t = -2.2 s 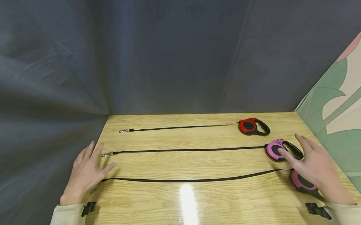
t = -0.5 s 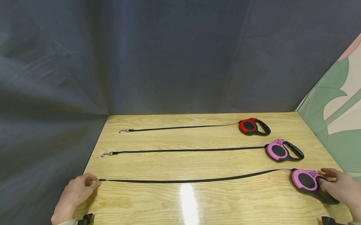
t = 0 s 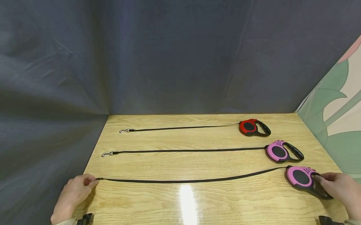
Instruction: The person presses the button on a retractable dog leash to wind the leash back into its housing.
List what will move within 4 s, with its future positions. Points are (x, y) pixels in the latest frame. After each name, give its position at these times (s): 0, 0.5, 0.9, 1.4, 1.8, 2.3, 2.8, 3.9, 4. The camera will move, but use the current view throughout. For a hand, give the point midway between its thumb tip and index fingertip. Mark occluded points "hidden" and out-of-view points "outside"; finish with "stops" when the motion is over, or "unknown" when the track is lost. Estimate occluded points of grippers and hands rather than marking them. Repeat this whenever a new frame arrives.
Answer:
pink retractable dog leash: (303, 178) (305, 174) (305, 177) (306, 171) (310, 171) (314, 172) (316, 172) (299, 169) (299, 169)
left hand: (101, 181) (99, 179) (98, 175) (93, 173) (86, 172) (83, 168) (85, 166) (91, 164) (91, 164)

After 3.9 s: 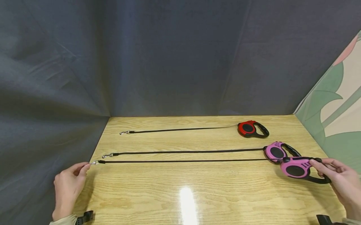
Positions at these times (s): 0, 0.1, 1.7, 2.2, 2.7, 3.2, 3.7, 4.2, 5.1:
pink retractable dog leash: (297, 169) (297, 169) (285, 170) (282, 170) (278, 169) (275, 168) (273, 167) (272, 166) (267, 167)
left hand: (91, 165) (92, 165) (100, 164) (101, 164) (101, 164) (103, 164) (105, 164) (106, 165) (109, 164)

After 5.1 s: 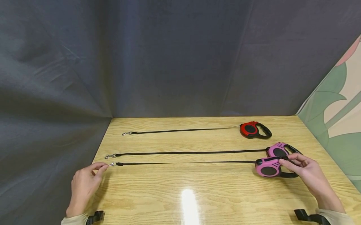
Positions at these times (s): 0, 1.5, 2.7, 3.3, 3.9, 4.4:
pink retractable dog leash: (270, 168) (264, 169) (260, 170) stops
left hand: (111, 165) (116, 166) (119, 166) (120, 166) stops
right hand: (286, 162) (278, 162) (275, 163) (274, 163) (272, 163) (271, 163)

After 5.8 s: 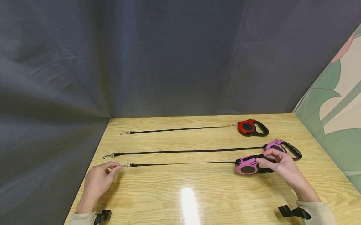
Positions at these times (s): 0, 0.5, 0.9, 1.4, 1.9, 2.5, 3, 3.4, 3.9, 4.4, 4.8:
pink retractable dog leash: (249, 166) (248, 166) (249, 165) (247, 166) (246, 166) (244, 166) (243, 167) (241, 167) (241, 167) stops
left hand: (125, 166) (129, 166) (129, 167) (131, 168) (132, 168) (133, 168) (134, 168) (135, 168) (137, 169) stops
right hand: (264, 159) (262, 158) (263, 158) (262, 158) (260, 159) (259, 159) (257, 160) (256, 161) (255, 161) (254, 162) (252, 162)

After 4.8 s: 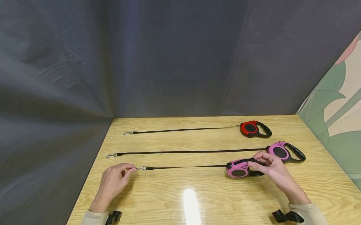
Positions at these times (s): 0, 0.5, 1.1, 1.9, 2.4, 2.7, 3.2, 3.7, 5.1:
pink retractable dog leash: (240, 169) (238, 170) (236, 171) (232, 171) (230, 172) (230, 172) (228, 173) (226, 174) (222, 175)
left hand: (140, 169) (142, 170) (144, 170) (145, 171) (146, 172) (147, 172) (149, 173) (150, 174) (153, 173)
right hand: (255, 163) (253, 164) (250, 164) (245, 165) (244, 166) (243, 166) (241, 167) (239, 168) (235, 169)

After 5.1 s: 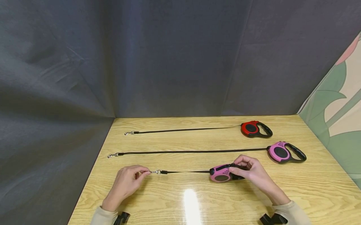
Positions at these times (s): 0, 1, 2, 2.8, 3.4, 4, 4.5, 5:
pink retractable dog leash: (223, 174) (220, 173) (217, 173) (213, 171) (211, 172) (209, 173) (207, 173) (206, 174)
left hand: (154, 173) (157, 172) (161, 172) (164, 171) (166, 172) (169, 172) (171, 173) (173, 173)
right hand: (236, 168) (232, 168) (229, 167) (226, 166) (223, 167) (221, 167) stops

